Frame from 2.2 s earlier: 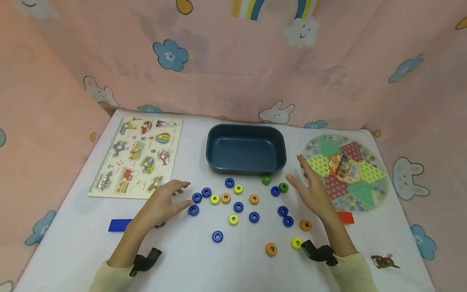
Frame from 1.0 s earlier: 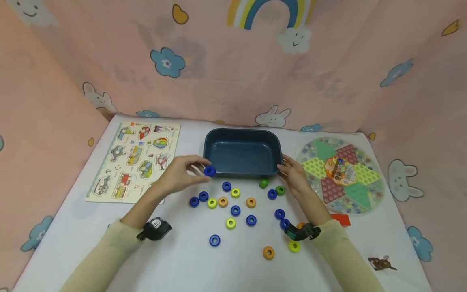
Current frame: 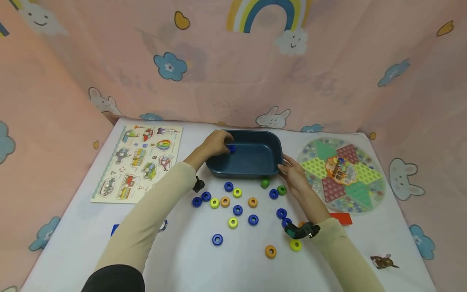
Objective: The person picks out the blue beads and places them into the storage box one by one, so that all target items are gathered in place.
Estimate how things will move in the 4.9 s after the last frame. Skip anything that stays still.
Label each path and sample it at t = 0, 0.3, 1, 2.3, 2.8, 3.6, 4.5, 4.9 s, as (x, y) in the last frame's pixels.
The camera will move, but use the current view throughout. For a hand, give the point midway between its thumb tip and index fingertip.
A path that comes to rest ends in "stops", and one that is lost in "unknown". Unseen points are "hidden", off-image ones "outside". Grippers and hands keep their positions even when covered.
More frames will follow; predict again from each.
blue ring bead: (197, 202) (197, 202) (196, 201) (237, 144) (242, 147) stops
blue ring bead: (206, 196) (206, 196) (206, 196) (206, 196) (206, 196) (206, 196) (208, 193) (219, 185)
left hand: (232, 146) (225, 149) (199, 199) (240, 145) (244, 145) (209, 176) (207, 192) (221, 188)

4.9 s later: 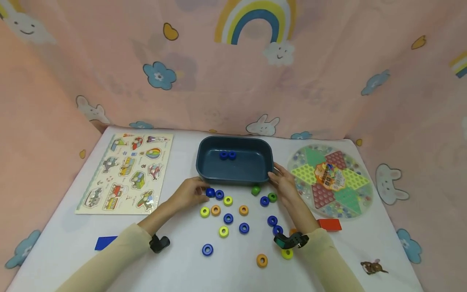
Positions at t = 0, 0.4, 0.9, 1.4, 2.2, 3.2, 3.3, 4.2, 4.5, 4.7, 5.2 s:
blue ring bead: (210, 192) (218, 187) (242, 156) (247, 152) stops
blue ring bead: (220, 195) (220, 195) (220, 195) (220, 195) (221, 193) (224, 180) (227, 170) (244, 153) stops
left hand: (212, 195) (221, 189) (245, 156) (242, 146) (222, 195) (225, 183) (228, 173) (244, 153) (243, 152) (239, 156) (215, 207)

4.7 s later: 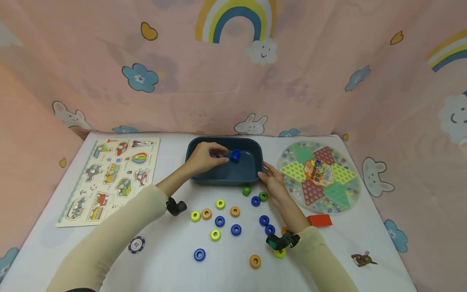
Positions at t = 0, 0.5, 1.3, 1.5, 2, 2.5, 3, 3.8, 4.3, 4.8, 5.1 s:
blue ring bead: (199, 255) (199, 255) (199, 252) (198, 243) (204, 191) (220, 159) stops
blue ring bead: (220, 221) (220, 221) (220, 221) (220, 221) (220, 221) (220, 221) (220, 221) (220, 221) (220, 223) (221, 218) (222, 197)
left hand: (228, 157) (204, 212) (202, 256) (200, 247) (207, 194) (222, 161) (222, 158) (220, 210) (222, 226) (224, 222) (224, 200)

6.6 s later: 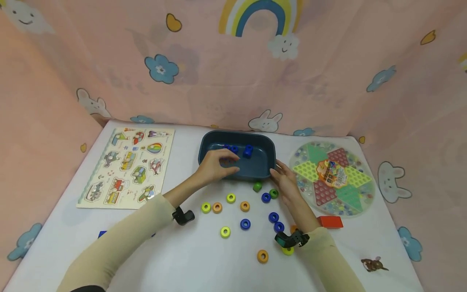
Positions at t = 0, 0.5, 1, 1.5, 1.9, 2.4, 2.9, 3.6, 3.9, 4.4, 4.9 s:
blue ring bead: (245, 224) (246, 223) (245, 226) (245, 207) (242, 167) (231, 149) (228, 153) stops
blue ring bead: (266, 197) (266, 197) (266, 197) (266, 197) (266, 197) (266, 197) (266, 197) (266, 197) (266, 197) (266, 198) (264, 186)
left hand: (240, 166) (249, 221) (249, 229) (248, 210) (244, 170) (233, 149) (228, 143) (204, 153) (205, 154) unknown
right hand: (275, 165) (275, 165) (275, 165) (275, 165) (275, 165) (275, 165) (274, 165) (280, 172) (270, 192) (266, 199) (264, 187)

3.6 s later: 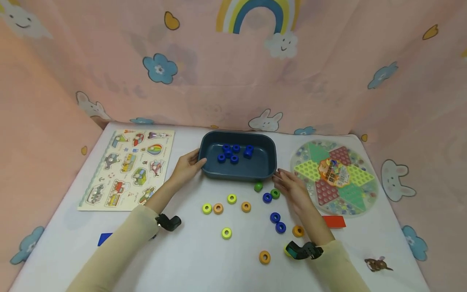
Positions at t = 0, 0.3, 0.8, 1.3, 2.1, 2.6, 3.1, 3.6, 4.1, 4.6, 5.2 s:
blue ring bead: (248, 153) (248, 153) (248, 153) (248, 153) (252, 152) (255, 151) (258, 148) stops
blue ring bead: (267, 198) (267, 198) (267, 198) (265, 186) (238, 148) (241, 153) stops
blue ring bead: (275, 217) (275, 217) (275, 217) (275, 217) (275, 217) (275, 217) (275, 217) (275, 217) (274, 220) (270, 216) (251, 169)
right hand: (281, 172) (271, 192) (267, 200) (265, 187) (239, 149) (246, 149) (263, 169) (275, 207) (273, 222) (269, 218) (251, 171)

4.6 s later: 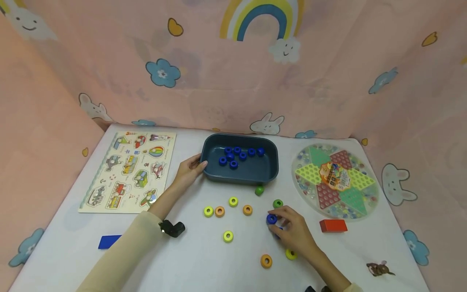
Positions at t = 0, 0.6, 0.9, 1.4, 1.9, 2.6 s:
blue ring bead: (271, 219) (253, 172) (243, 155) (236, 159) stops
right hand: (270, 221) (253, 174) (243, 156) (241, 152) (260, 165) (276, 235)

